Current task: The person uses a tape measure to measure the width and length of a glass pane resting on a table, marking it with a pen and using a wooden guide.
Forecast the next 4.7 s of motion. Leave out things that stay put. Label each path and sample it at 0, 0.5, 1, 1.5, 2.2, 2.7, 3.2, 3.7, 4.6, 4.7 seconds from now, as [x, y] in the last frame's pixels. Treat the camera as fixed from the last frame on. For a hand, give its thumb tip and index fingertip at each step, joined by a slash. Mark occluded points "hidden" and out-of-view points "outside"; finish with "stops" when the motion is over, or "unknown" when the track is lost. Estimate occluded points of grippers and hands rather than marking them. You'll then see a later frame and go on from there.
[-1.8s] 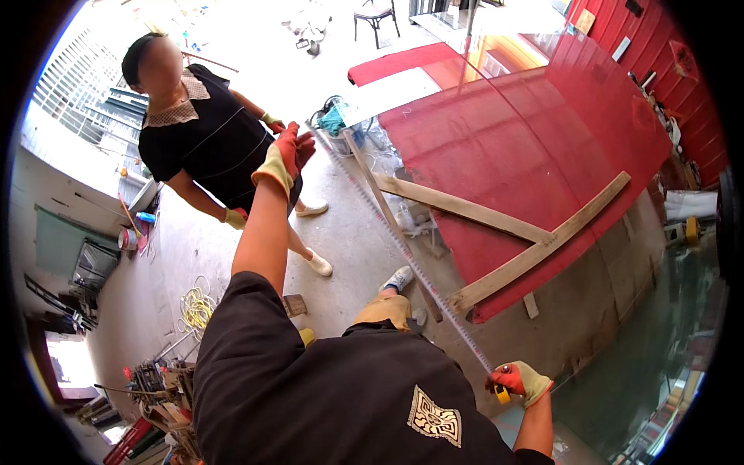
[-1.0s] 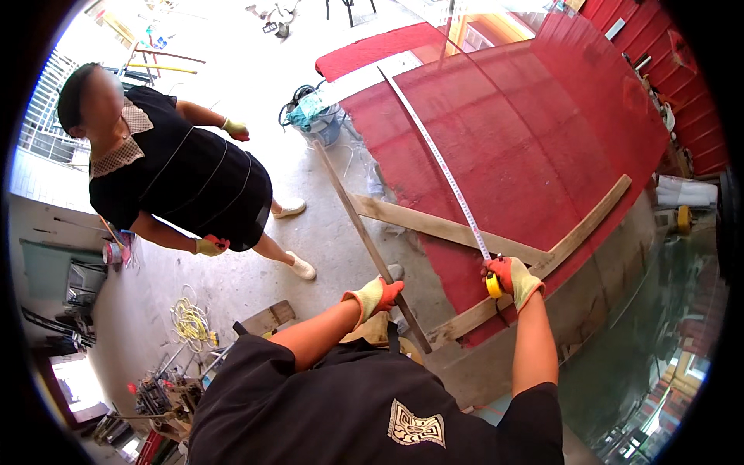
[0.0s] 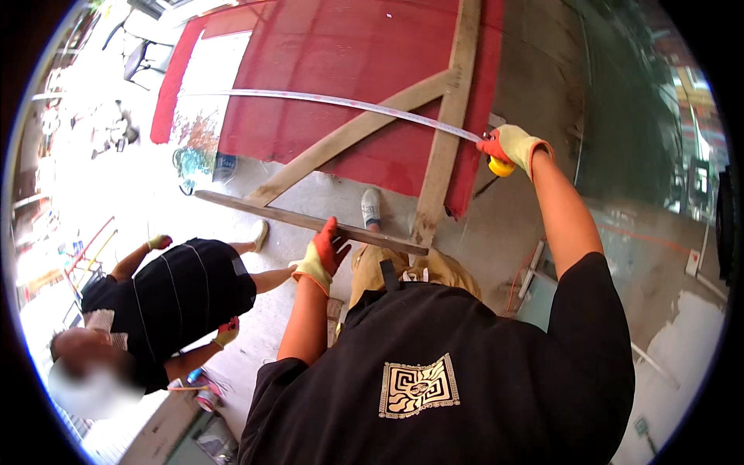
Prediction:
left hand: [330, 218]/[337, 226] [314, 218]/[322, 221] [305, 218]/[310, 220] [304, 217]/[310, 222] [309, 219]/[312, 223] [307, 219]/[311, 224] [306, 217]/[312, 222] [291, 226]/[299, 224] [293, 233]/[298, 227] [294, 232]/[299, 226]
right hand: [482, 145]/[495, 145] [489, 157]/[499, 163] [490, 155]/[498, 160] [490, 153]/[499, 158] [489, 150]/[498, 156] stops

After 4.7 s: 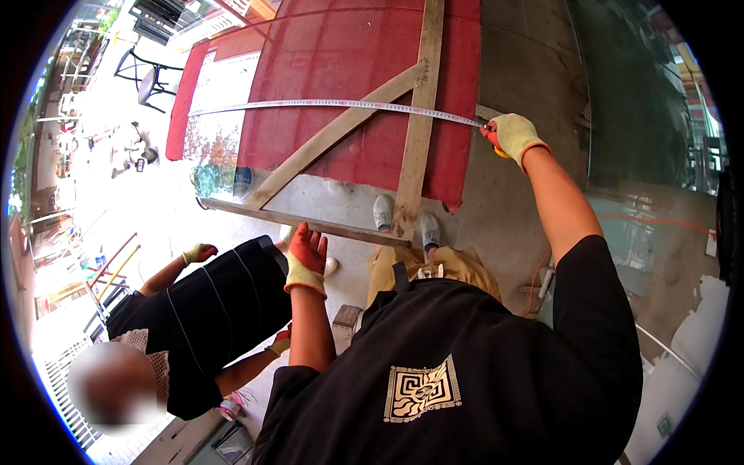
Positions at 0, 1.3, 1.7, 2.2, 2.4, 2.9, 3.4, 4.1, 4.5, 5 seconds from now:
yellow tape measure: [499, 148] [501, 148] [506, 211] [476, 259] [469, 258] [404, 224] [360, 174] [327, 79] [319, 77] [319, 77]
wooden set square guide: [346, 123] [346, 123] [346, 123] [346, 123] [346, 123] [346, 123] [346, 123] [346, 123] [346, 123] [396, 96]
purple pen-style glass cutter: hidden hidden hidden [468, 220] [460, 218] [397, 183] [360, 144] [478, 129] [482, 101] [475, 87]
left hand: [298, 227]/[304, 223] [304, 207]/[304, 200] [311, 174]/[329, 162] [264, 185]/[273, 171] [284, 172]/[310, 153] [357, 162]/[390, 153] [331, 154]/[381, 139] [334, 90]/[330, 63] [356, 96]/[355, 74] [388, 119]/[395, 101]
right hand: [485, 130]/[494, 133] [486, 132]/[496, 133] [474, 189]/[481, 203] [446, 233]/[448, 251] [439, 231]/[437, 247] [375, 186]/[385, 175] [340, 145]/[357, 113] [490, 94]/[483, 97] [517, 93]/[484, 96] [496, 80]/[474, 82]

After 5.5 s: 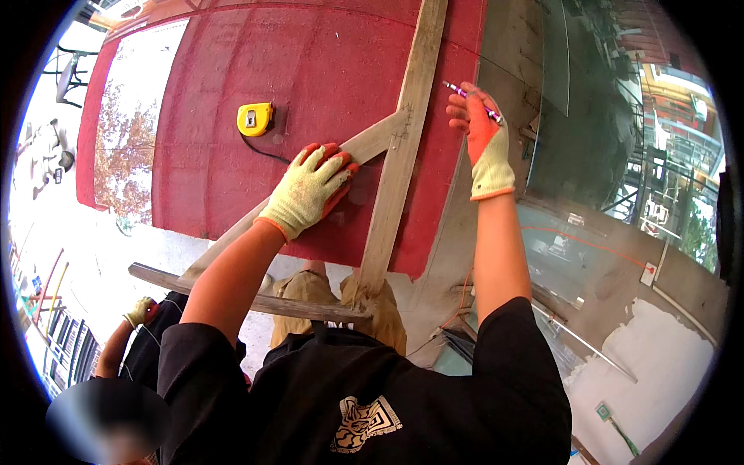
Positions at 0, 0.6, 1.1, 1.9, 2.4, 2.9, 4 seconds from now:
purple pen-style glass cutter: [472, 101] [465, 67] [468, 54] [467, 53] [467, 51] [466, 53] [431, 202]
right hand: [473, 92]/[464, 87] [453, 51]/[449, 53] [453, 39]/[452, 41] [453, 39]/[451, 41] [452, 38]/[452, 40] [452, 40]/[450, 41] [419, 185]/[421, 176]

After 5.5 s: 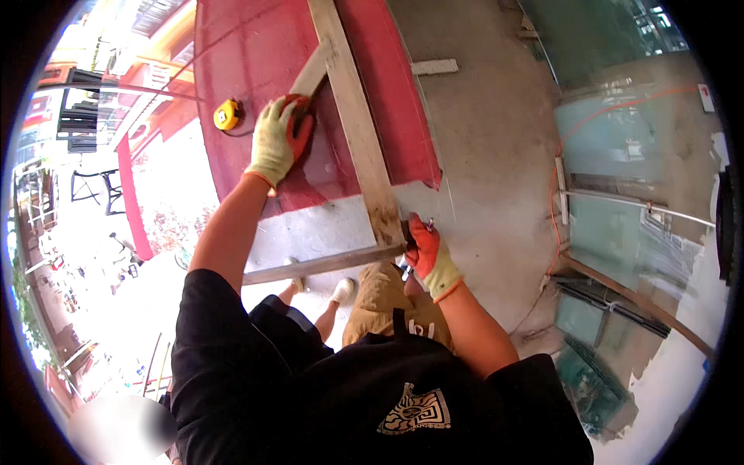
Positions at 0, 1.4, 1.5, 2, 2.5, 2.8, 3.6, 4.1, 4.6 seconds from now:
yellow tape measure: [228, 114] [263, 179] [266, 184] [301, 224] [413, 233] [491, 91] outside outside outside
wooden set square guide: [320, 87] [302, 118] [302, 123] [310, 93] [331, 83] outside outside outside outside
purple pen-style glass cutter: [421, 232] [531, 216] [551, 207] [636, 185] [626, 135] [632, 113] [621, 23] outside hidden
clear glass offcut strip: [428, 163] [458, 89] [470, 80] [537, 74] hidden hidden hidden hidden hidden
left hand: [306, 119]/[303, 101] [287, 179]/[260, 174] [291, 182]/[263, 181] [333, 198]/[300, 206] [428, 186]/[391, 204] [489, 62]/[464, 87] outside outside outside
right hand: [415, 216]/[411, 231] [528, 194]/[510, 197] [547, 186]/[528, 190] [636, 157]/[620, 164] [617, 117]/[611, 127] [621, 94]/[617, 104] [608, 8]/[607, 16] outside unknown

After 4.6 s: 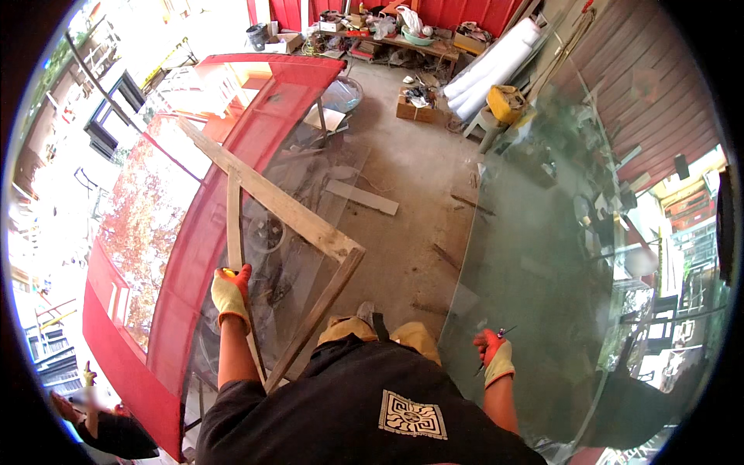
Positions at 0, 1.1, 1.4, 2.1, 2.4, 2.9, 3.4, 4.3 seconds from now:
yellow tape measure: [229, 273] [306, 138] [312, 123] [329, 118] [322, 112] [327, 124] [350, 107] [402, 99]
wooden set square guide: [258, 215] [319, 110] [317, 98] [301, 110] [293, 110] [300, 113] [316, 78] [326, 69]
purple pen-style glass cutter: [493, 346] [499, 133] [478, 100] [361, 69] [331, 78] [348, 49] [375, 7] hidden
clear glass offcut strip: hidden [474, 130] [458, 110] [323, 78] [305, 93] [309, 99] stops
left hand: [247, 266]/[231, 273] [319, 133]/[302, 141] [323, 117]/[308, 126] [338, 115]/[323, 121] [334, 111]/[321, 115] [335, 120]/[320, 127] [358, 101]/[343, 110] [396, 91]/[393, 100]
right hand: [487, 329]/[479, 337] [488, 125]/[487, 134] [466, 94]/[466, 102] [349, 64]/[352, 70] [325, 76]/[326, 82] [396, 93]/[398, 97] [373, 5]/[371, 12] outside

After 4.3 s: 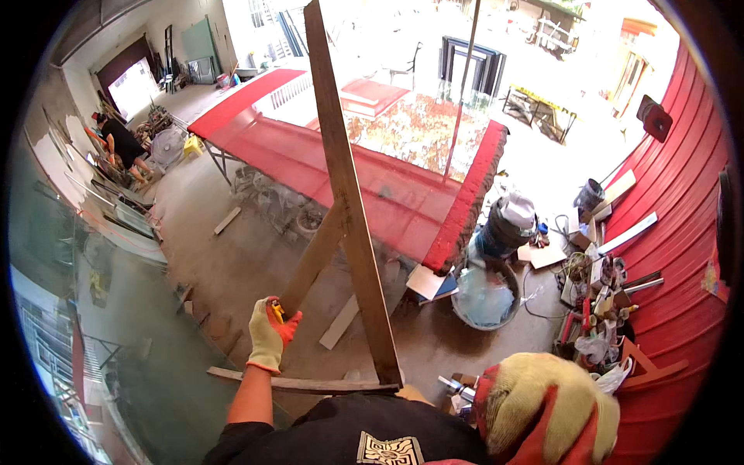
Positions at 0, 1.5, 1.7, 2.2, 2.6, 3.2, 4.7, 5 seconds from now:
yellow tape measure: [277, 312] [217, 328] [207, 331] [187, 341] [154, 314] [157, 326] [190, 421] [196, 414]
wooden set square guide: [343, 232] [286, 280] [280, 305] [207, 312] [212, 325] [218, 334] [200, 375] [200, 375]
purple pen-style glass cutter: hidden [310, 337] [298, 348] [342, 381] [345, 379] [348, 378] [275, 309] [268, 294]
left hand: [298, 313]/[277, 300] [224, 324]/[227, 318] [199, 317]/[211, 311] [164, 320]/[188, 310] [139, 284]/[154, 290] [149, 297]/[150, 295] [172, 416]/[182, 417] [177, 412]/[187, 409]
right hand: outside [293, 334]/[296, 331] [283, 345]/[287, 339] [330, 379]/[341, 373] [367, 388]/[364, 382] [345, 376]/[345, 368] [267, 310]/[275, 310] [260, 297]/[269, 295]

